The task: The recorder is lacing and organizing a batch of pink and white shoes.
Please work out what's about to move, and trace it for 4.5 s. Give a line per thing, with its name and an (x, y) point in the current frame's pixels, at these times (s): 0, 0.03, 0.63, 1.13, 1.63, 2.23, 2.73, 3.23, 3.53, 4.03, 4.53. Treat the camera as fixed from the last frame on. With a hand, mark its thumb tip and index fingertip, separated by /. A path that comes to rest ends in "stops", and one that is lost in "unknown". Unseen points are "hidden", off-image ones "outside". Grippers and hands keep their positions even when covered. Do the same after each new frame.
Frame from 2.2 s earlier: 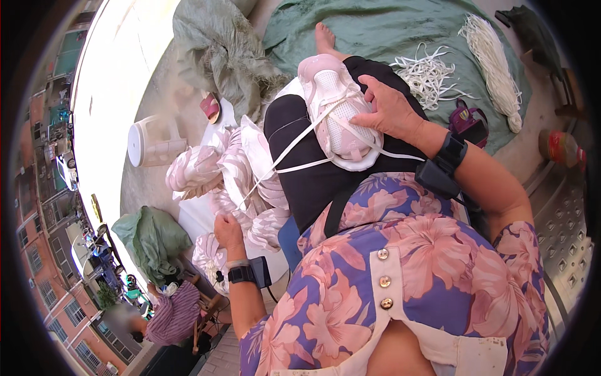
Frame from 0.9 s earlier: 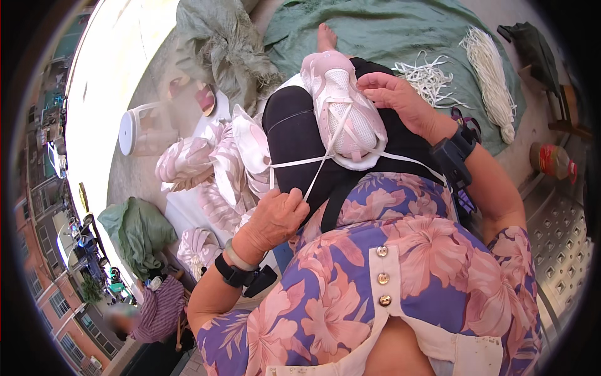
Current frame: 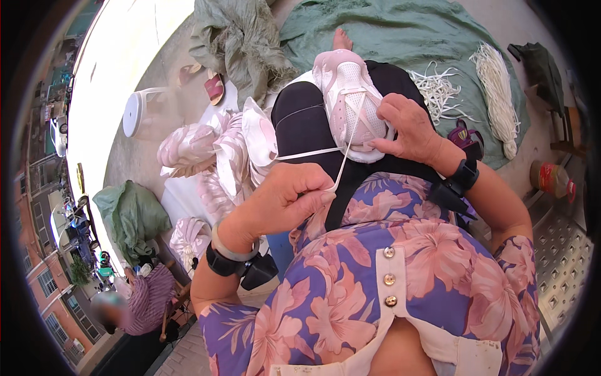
white shoelace: (355, 127) (357, 127) (373, 124) (366, 120) (360, 110) (336, 103) (351, 98) (352, 96) (350, 98) (340, 86) (346, 96)
left hand: (329, 194)/(324, 192) (332, 200)/(329, 199) (359, 249)/(380, 233) (334, 229)/(344, 222) (292, 212)/(298, 202) (224, 172)/(230, 160) (188, 213)/(186, 211) (168, 221)/(166, 220) (183, 185)/(181, 179) (333, 84)/(324, 55) (355, 96)/(345, 70)
right hand: (378, 138)/(379, 112) (378, 138)/(379, 112) (386, 128)/(388, 117) (386, 152)/(389, 147) (381, 115)/(380, 111) (365, 91)/(370, 86) (503, 120)/(502, 112) (545, 129)/(545, 122) (502, 117)/(504, 114) (351, 89)/(343, 89) (354, 96)/(347, 96)

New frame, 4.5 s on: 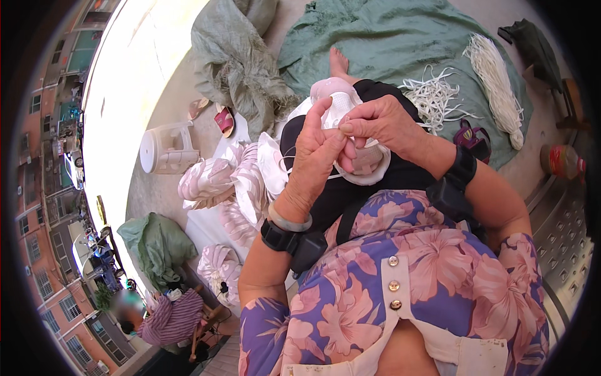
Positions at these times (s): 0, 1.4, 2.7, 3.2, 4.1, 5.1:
white shoelace: (338, 129) (363, 141) (364, 140) (367, 149) (364, 147) (361, 151)
left hand: (345, 130)/(334, 103) (408, 199)/(397, 196) (398, 210)/(395, 205) (397, 210)/(398, 206) (392, 205)/(386, 206) (406, 236)/(400, 233)
right hand: (345, 128)/(340, 127) (353, 118)/(358, 109) (349, 107)/(347, 103) (359, 122)/(360, 118) (343, 105)/(357, 95) (360, 117)/(361, 109)

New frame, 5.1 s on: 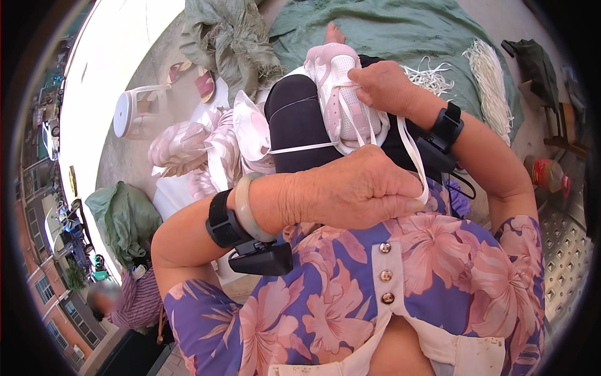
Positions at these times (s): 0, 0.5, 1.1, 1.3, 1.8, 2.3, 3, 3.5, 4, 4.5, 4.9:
white shoelace: (362, 118) (366, 116) (368, 114) (367, 111) (370, 106) (371, 105) (351, 94) (344, 96) (335, 96) (338, 89) (341, 94)
left hand: (416, 212)/(405, 209) (421, 203)/(402, 202) (440, 209)/(421, 206) (450, 198)/(435, 193) (458, 185)/(449, 181) (419, 201)/(413, 191) (290, 123)/(286, 107) (292, 128)/(286, 122) (189, 149)/(186, 145) (142, 135)/(145, 142) (326, 123)/(329, 134)
right hand: (358, 87)/(361, 79) (356, 76)/(365, 74) (366, 78)/(373, 80) (377, 118)/(378, 100) (365, 123)/(362, 99) (391, 124)/(392, 127) (412, 104)/(402, 89) (453, 94)/(452, 88) unknown

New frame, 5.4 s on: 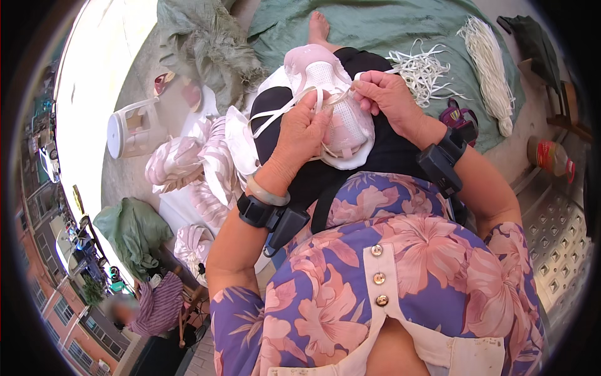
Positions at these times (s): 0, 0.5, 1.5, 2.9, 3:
pink and white sneaker: (333, 105) (333, 105) (321, 108) (330, 105) (331, 106)
white shoelace: (327, 97) (321, 106) (309, 108) (326, 99) (325, 100)
left hand: (330, 106)/(332, 97) (292, 124)/(298, 117) (313, 121)/(319, 126) (302, 104)/(301, 108) (308, 105)/(306, 108)
right hand: (356, 83)/(352, 88) (353, 89)/(352, 93) (336, 130)/(339, 124) (392, 83)/(388, 69) (380, 91)/(373, 74)

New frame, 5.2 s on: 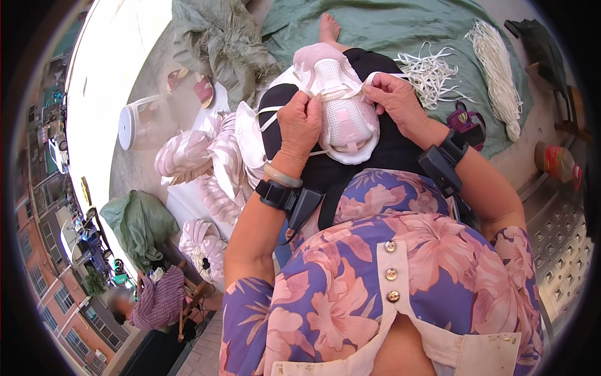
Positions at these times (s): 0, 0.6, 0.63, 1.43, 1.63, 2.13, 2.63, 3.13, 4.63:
white shoelace: (338, 95) (352, 88) (352, 89) (348, 88) (349, 89) (345, 95) (322, 106) (335, 94) (343, 93)
left hand: (319, 97)/(314, 104) (351, 113)/(349, 103) (351, 113)/(350, 103) (349, 112)/(348, 96) (347, 108)/(346, 97) (326, 120)/(326, 117) (231, 208)/(228, 205) (320, 123)/(315, 117) (340, 116)/(332, 100)
right hand: (363, 90)/(367, 97) (358, 84)/(362, 90) (358, 85)/(361, 90) (363, 109)/(357, 88) (361, 113)/(355, 91) (369, 112)/(364, 82) (369, 112)/(365, 77) (365, 85)/(362, 79) (362, 91)/(362, 89)

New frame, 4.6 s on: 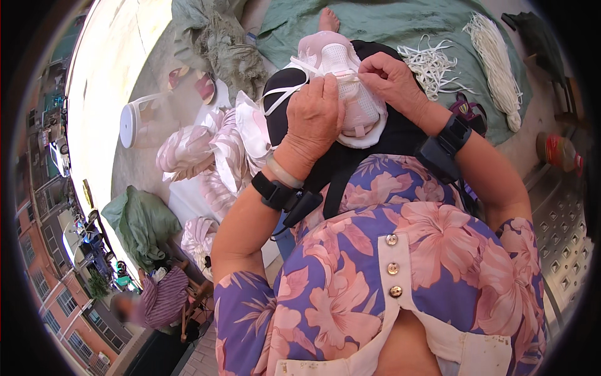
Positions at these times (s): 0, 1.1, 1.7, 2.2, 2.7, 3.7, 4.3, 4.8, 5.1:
white shoelace: (344, 79) (323, 85) (320, 91) (345, 87) (345, 89) (343, 86) (345, 89) (371, 114) (368, 147)
left hand: (342, 100)/(333, 84) (328, 98)/(318, 97) (317, 97)/(320, 93) (319, 98)/(317, 73) (309, 75)/(304, 78) (308, 77)/(314, 68) (338, 121)/(320, 120) (345, 99)/(339, 94) (349, 98)/(347, 91)
right hand: (362, 77)/(362, 75) (330, 95)/(327, 92) (325, 95)/(330, 93) (472, 118)/(475, 119) (434, 106)/(432, 89) (448, 85)/(444, 80) (459, 101)/(457, 94) (448, 167)/(447, 163) (437, 186)/(429, 180)

